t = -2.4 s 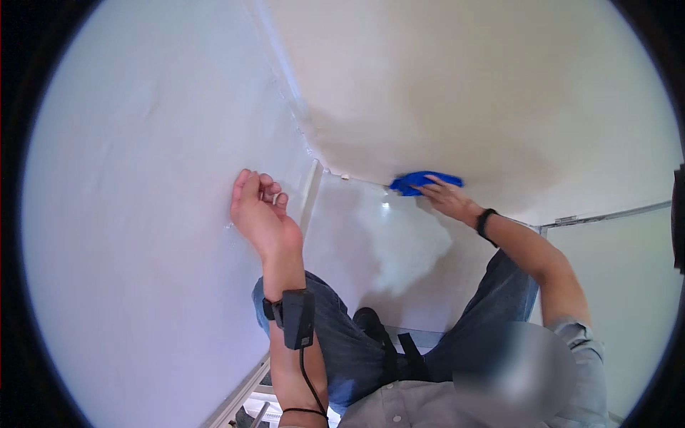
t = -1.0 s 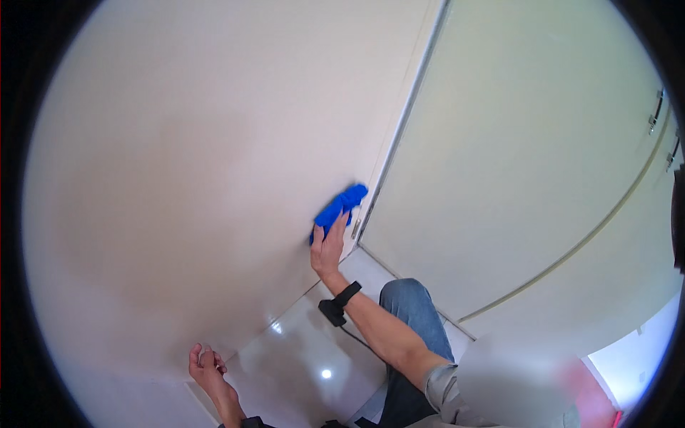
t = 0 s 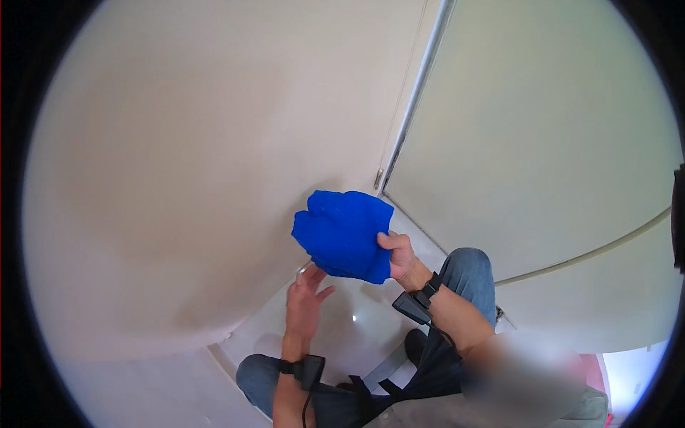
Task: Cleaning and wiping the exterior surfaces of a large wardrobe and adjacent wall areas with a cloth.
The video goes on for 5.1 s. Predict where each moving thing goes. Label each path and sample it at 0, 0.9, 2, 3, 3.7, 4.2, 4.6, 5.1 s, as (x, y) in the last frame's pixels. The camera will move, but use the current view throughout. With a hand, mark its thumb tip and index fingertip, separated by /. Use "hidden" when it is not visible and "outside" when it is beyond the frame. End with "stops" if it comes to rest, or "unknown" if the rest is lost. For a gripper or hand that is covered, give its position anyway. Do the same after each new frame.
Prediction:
blue cleaning cloth: (344, 234) (365, 169) hidden hidden hidden hidden hidden hidden
left hand: (303, 275)/(313, 264) (370, 145)/(351, 146) unknown
right hand: (383, 227)/(349, 218) (412, 168)/(414, 188) unknown

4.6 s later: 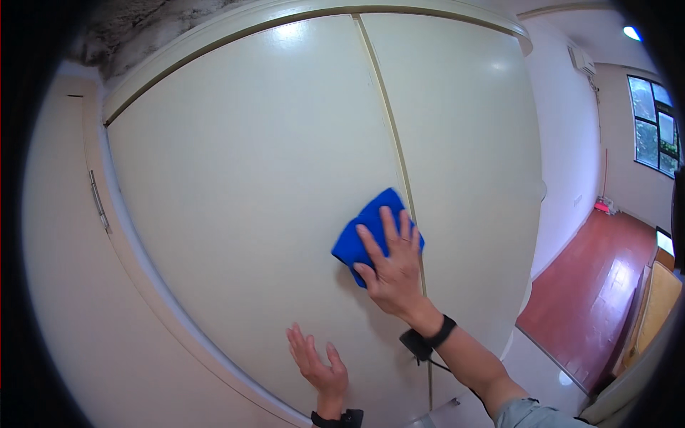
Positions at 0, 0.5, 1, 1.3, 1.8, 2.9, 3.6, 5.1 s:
blue cleaning cloth: (377, 235) (331, 73) (187, 101) (332, 44) (143, 113) (170, 222) (289, 168) (312, 183)
left hand: (330, 349)/(315, 337) (329, 333)/(321, 323) (331, 333)/(325, 324) (338, 336)/(328, 324) (358, 343)/(350, 332) (357, 420)/(350, 414) (316, 383)/(311, 377) (279, 307)/(271, 291)
right hand: (360, 267)/(363, 229) (299, 90)/(316, 52) (162, 135)/(161, 98) (298, 41)/(327, 16) (128, 143)/(121, 113) (167, 264)/(151, 241) (261, 210)/(258, 166) (302, 200)/(293, 186)

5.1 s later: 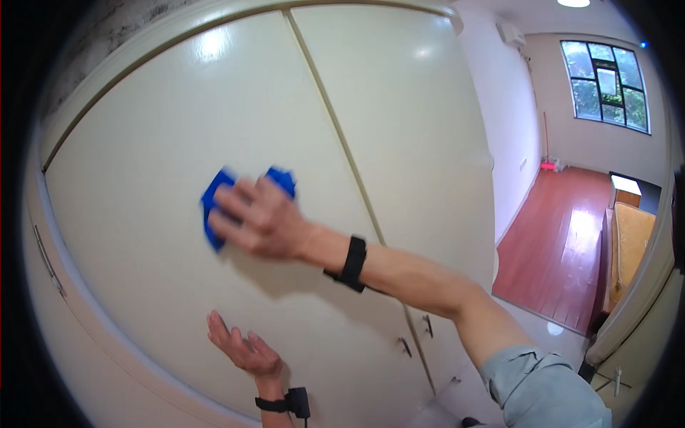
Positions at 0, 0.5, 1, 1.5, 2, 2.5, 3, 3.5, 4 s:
blue cleaning cloth: (244, 203) (323, 46) (372, 22) (428, 25) (476, 186) (409, 100) (442, 59) (359, 213) (342, 90)
left hand: (245, 337)/(233, 324) (250, 324)/(236, 311) (277, 294)/(259, 280) (278, 286)/(254, 278) (273, 286)/(257, 274) (267, 297)/(247, 281) (271, 294)/(250, 279) (281, 287)/(269, 280) (280, 285)/(270, 276)
right hand: (237, 223)/(225, 211) (295, 66)/(293, 33) (355, 22)/(358, 3) (428, 21)/(434, 13) (473, 184)/(480, 169) (394, 129)/(393, 99) (426, 54)/(432, 40) (365, 256)/(344, 229) (316, 129)/(310, 93)

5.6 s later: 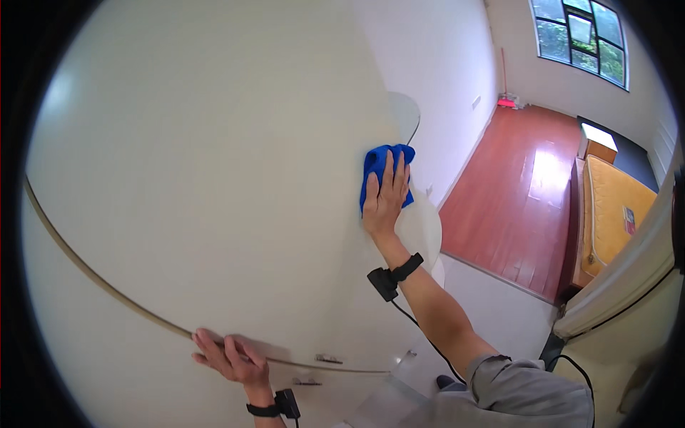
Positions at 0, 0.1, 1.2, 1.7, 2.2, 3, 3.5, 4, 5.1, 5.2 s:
blue cleaning cloth: (385, 178) (365, 209) (402, 182) (337, 313) (341, 242) (126, 256) (295, 370) (161, 362) (227, 414) (234, 417)
right hand: (363, 180)/(382, 154) (342, 218)/(361, 188) (389, 179)/(407, 160) (314, 323)/(332, 302) (317, 267)/(326, 233) (140, 303)/(105, 283) (302, 384)/(282, 389) (179, 386)/(149, 381) (250, 426)/(229, 426) outside/(238, 427)

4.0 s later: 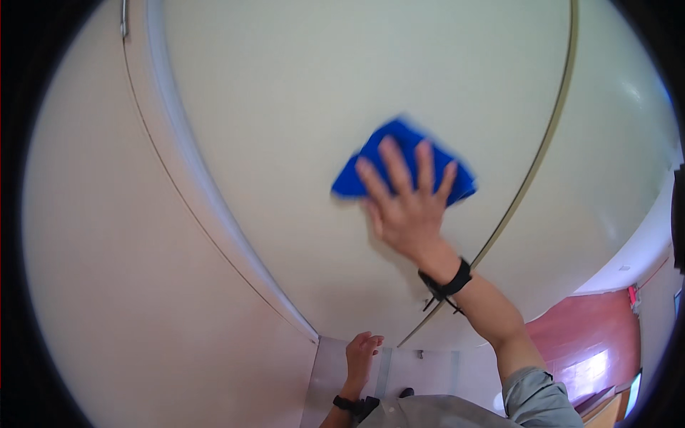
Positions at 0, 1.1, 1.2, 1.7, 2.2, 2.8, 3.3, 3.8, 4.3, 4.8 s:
blue cleaning cloth: (402, 167) (334, 255) (328, 261) (326, 265) (269, 185) (271, 253) (301, 300) (299, 260) (332, 310) (345, 298)
left hand: (374, 339)/(372, 334) (331, 276)/(326, 263) (329, 280)/(321, 267) (327, 284)/(323, 262) (280, 208)/(281, 177) (281, 268)/(272, 250) (303, 307)/(305, 305) (284, 261)/(282, 265) (324, 310)/(324, 308) (334, 296)/(333, 303)
right hand: (371, 197)/(363, 163) (328, 281)/(312, 263) (325, 288)/(310, 270) (338, 289)/(334, 279) (286, 194)/(284, 188) (285, 269)/(276, 256) (308, 307)/(304, 303) (304, 271)/(300, 265) (335, 317)/(335, 314) (346, 303)/(348, 306)

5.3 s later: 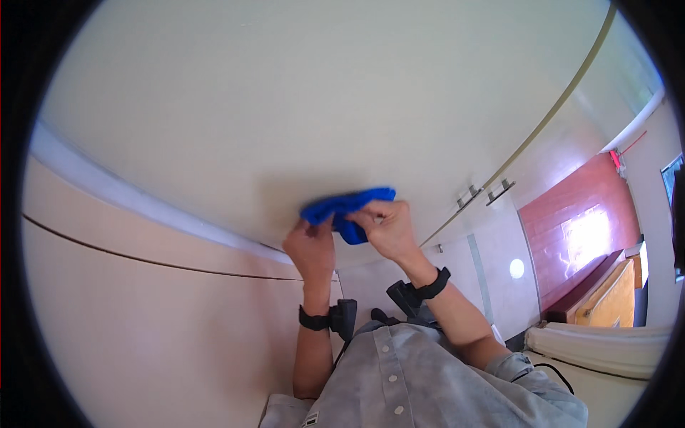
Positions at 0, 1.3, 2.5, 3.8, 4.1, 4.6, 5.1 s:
blue cleaning cloth: (348, 210) (414, 224) (431, 202) (442, 216) (491, 180) (446, 211) (493, 184)
left hand: (329, 211)/(325, 211) (396, 231)/(390, 235) (413, 206)/(407, 229) (436, 227)/(429, 231) (483, 204)/(480, 201) (460, 220)/(451, 217) (466, 227)/(460, 219)
right hand: (355, 214)/(352, 214) (416, 225)/(422, 232) (429, 211)/(439, 206) (442, 230)/(452, 218) (489, 194)/(503, 185) (452, 215)/(458, 209) (491, 194)/(501, 184)

